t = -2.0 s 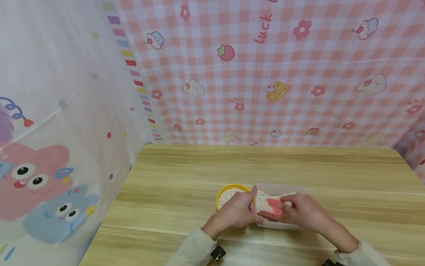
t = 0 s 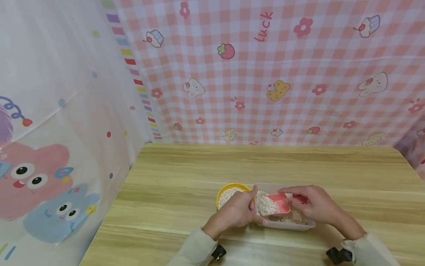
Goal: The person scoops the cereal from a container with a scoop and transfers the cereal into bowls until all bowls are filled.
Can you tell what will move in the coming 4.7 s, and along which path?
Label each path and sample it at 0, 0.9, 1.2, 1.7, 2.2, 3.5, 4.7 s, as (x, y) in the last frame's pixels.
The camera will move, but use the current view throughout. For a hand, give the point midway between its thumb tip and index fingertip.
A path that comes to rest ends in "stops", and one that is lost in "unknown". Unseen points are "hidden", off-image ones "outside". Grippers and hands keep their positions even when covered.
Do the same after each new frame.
left hand: (259, 199) (259, 199) (257, 199) (245, 193) (232, 189) (232, 196) (232, 196)

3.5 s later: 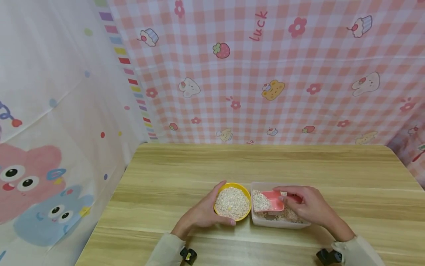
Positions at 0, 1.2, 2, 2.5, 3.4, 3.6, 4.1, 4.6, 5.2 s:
red plastic scoop: (272, 201) (273, 199) (262, 188) (257, 186) (253, 186) (250, 186) (242, 188) (236, 189) (238, 182)
right hand: (273, 192) (274, 190) (262, 180) (257, 178) (252, 179) (249, 178) (240, 179) (235, 181) (238, 175)

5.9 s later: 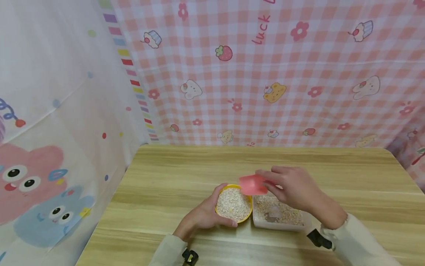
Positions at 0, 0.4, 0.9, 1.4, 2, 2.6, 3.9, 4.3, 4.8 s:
red plastic scoop: (256, 185) (272, 188) (287, 198) (290, 202) (286, 201) (281, 201) (272, 211) stops
left hand: (230, 197) (229, 198) (230, 198) (230, 198) (230, 198) (244, 196) (255, 203) stops
right hand: (256, 178) (274, 181) (288, 192) (288, 195) (284, 193) (279, 192) (269, 202) (270, 201) (272, 199)

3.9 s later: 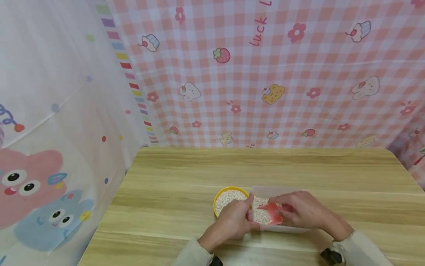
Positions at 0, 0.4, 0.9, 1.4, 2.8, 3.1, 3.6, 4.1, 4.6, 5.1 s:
red plastic scoop: (272, 213) (271, 213) (271, 212) (274, 210) (275, 204) stops
left hand: (255, 205) (255, 205) (255, 205) (255, 205) (254, 204) (253, 204) (232, 195) (226, 199) (229, 200) (229, 200)
right hand: (269, 204) (269, 203) (272, 201) (275, 199) (277, 194) stops

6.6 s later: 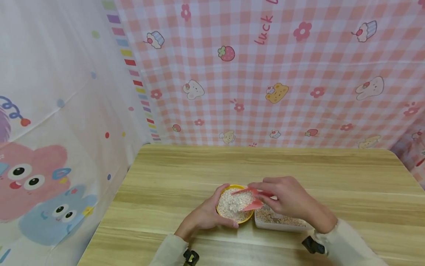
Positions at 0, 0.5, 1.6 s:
red plastic scoop: (248, 199) (246, 199) (262, 189)
right hand: (249, 190) (246, 191) (261, 181)

